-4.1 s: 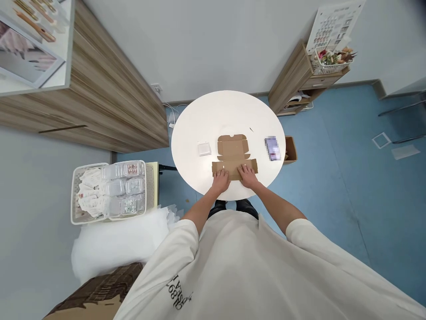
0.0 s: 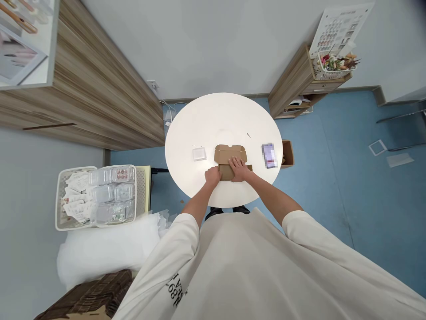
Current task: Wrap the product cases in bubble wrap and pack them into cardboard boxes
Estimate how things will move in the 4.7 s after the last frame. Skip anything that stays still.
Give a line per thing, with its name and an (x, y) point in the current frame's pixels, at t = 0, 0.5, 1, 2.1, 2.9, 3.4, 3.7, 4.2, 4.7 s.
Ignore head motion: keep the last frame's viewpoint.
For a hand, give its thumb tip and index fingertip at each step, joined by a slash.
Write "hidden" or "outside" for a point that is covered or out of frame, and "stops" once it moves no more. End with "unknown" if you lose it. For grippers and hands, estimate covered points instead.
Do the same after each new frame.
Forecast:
left hand: (219, 172)/(218, 173) (224, 179)/(225, 165) (224, 180)/(225, 165) (223, 181)/(226, 166) (223, 181)/(225, 166) (223, 181)/(225, 166) (210, 164)/(207, 159) (199, 155)/(192, 155) (202, 157)/(201, 153)
right hand: (231, 181)/(229, 159) (231, 180)/(229, 160) (249, 178)/(252, 164) (239, 171)/(241, 173) (240, 170)/(241, 171) (232, 179)/(233, 163) stops

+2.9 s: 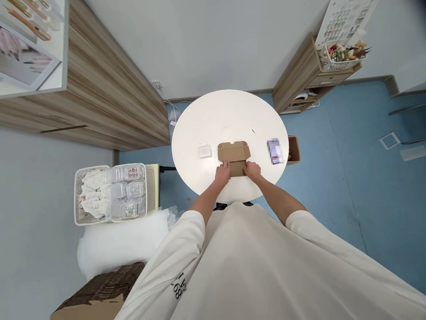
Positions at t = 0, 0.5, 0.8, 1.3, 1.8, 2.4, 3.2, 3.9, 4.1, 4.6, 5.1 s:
brown cardboard mailer box: (234, 159) (234, 159) (232, 160) (233, 159) (233, 159) (234, 156) (234, 158) (235, 165) (235, 169) stops
small clear plastic case: (205, 151) (205, 151) (205, 151) (205, 151) (209, 151) (237, 168) (234, 171) (234, 171) (234, 171) hidden hidden
left hand: (229, 178)/(231, 162) (229, 178)/(231, 163) (215, 161)/(212, 156) (205, 152)/(198, 153) (208, 154)/(207, 150) (234, 171)/(235, 167) (218, 153)/(220, 155) (218, 154)/(222, 160) (222, 161)/(225, 164) (223, 174)/(225, 168) (223, 181)/(226, 173)
right hand: (246, 167)/(247, 168) (238, 176)/(238, 159) (239, 175)/(238, 160) (239, 175)/(238, 159) (239, 175)/(238, 160) (239, 175)/(239, 159) (247, 155)/(250, 149) (255, 150)/(245, 155) (253, 154)/(243, 160) (243, 170)/(241, 164) (244, 179)/(241, 170)

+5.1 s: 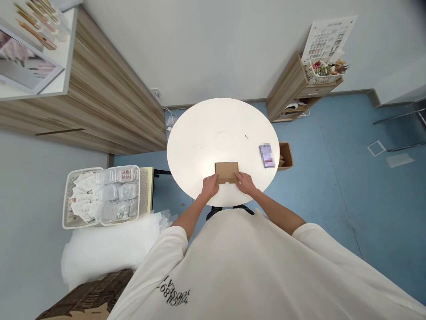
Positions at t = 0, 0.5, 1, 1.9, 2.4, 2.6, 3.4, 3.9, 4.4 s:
left hand: (216, 184)/(220, 176) (216, 179)/(215, 167) (214, 169)/(214, 164) (213, 170)/(216, 168) (212, 171)/(217, 165) (213, 170)/(216, 165) (212, 170)/(216, 164) (214, 179)/(214, 163) (214, 181)/(216, 170)
right hand: (237, 182)/(235, 173) (235, 177)/(235, 168) (236, 168)/(235, 162) (237, 169)/(235, 164) (238, 169)/(235, 165) (239, 169)/(235, 164) (239, 168)/(235, 161) (234, 175)/(235, 161) (233, 177)/(232, 170)

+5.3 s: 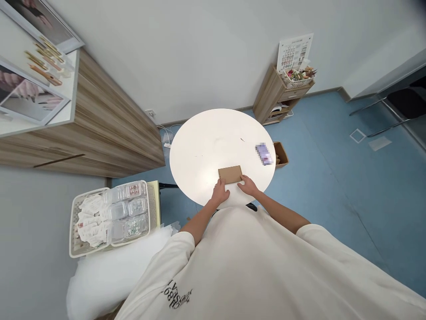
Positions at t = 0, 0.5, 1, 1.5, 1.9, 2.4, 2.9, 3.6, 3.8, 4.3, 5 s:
brown cardboard mailer box: (230, 175) (248, 164) (288, 154) hidden hidden hidden hidden hidden hidden hidden hidden
left hand: (228, 191)/(226, 179) (246, 181)/(244, 170) (283, 169)/(283, 158) (289, 164)/(288, 153) (282, 165)/(281, 156) (262, 174)/(258, 164) (229, 205)/(225, 193) (195, 226)/(187, 217) (187, 230)/(179, 221) (141, 238)/(134, 229) (125, 239)/(113, 233)
right hand: (239, 183)/(238, 178) (258, 174)/(257, 165) (295, 164)/(295, 157) (300, 164)/(296, 160) (291, 163)/(287, 160) (273, 166)/(268, 162) (239, 193)/(234, 188) (200, 210)/(195, 208) (192, 214)/(187, 212) (154, 222)/(148, 220) (126, 230)/(120, 228)

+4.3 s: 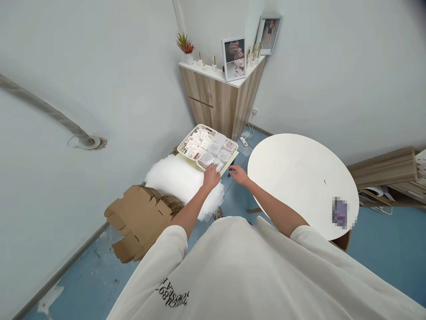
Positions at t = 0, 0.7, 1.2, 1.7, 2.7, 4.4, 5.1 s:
small clear plastic case: hidden (208, 160) (213, 153) (256, 165) (294, 199) (295, 194) (293, 195)
left hand: (218, 173)/(218, 165) (207, 166)/(205, 156) (212, 160)/(209, 148) (253, 171)/(256, 159) (287, 202)/(293, 194) (294, 193)/(292, 190) (288, 201)/(286, 192)
right hand: (230, 172)/(227, 168) (212, 162)/(210, 158) (219, 156)/(216, 151) (264, 169)/(261, 164) (303, 207)/(299, 202) (301, 201)/(296, 197) (303, 198)/(302, 191)

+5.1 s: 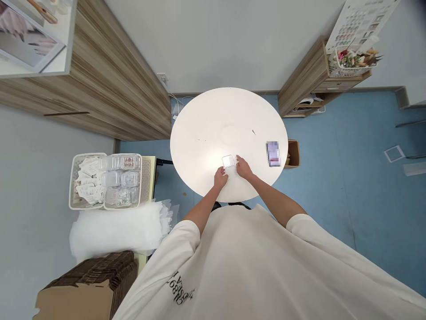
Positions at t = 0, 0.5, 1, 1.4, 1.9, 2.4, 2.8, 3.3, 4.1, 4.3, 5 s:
card of press-on nails: hidden hidden hidden hidden hidden hidden (93, 195) (89, 178) (206, 164) (219, 164) (232, 169)
left hand: (227, 176)/(223, 167) (229, 173)/(227, 165) (222, 173)/(219, 165) (201, 178)/(198, 171) (145, 188)/(143, 181) (94, 198)/(93, 192) (96, 196)/(93, 193) (82, 186)/(80, 180) (200, 160)/(201, 162) (216, 162)/(214, 164) (226, 173)/(225, 168)
right hand: (238, 164)/(236, 157) (237, 171)/(235, 166) (238, 169)/(234, 164) (215, 169)/(210, 166) (154, 183)/(150, 181) (113, 193)/(109, 193) (110, 194)/(107, 194) (115, 182)/(114, 179) (210, 164)/(210, 164) (223, 168)/(221, 165) (239, 171)/(240, 168)

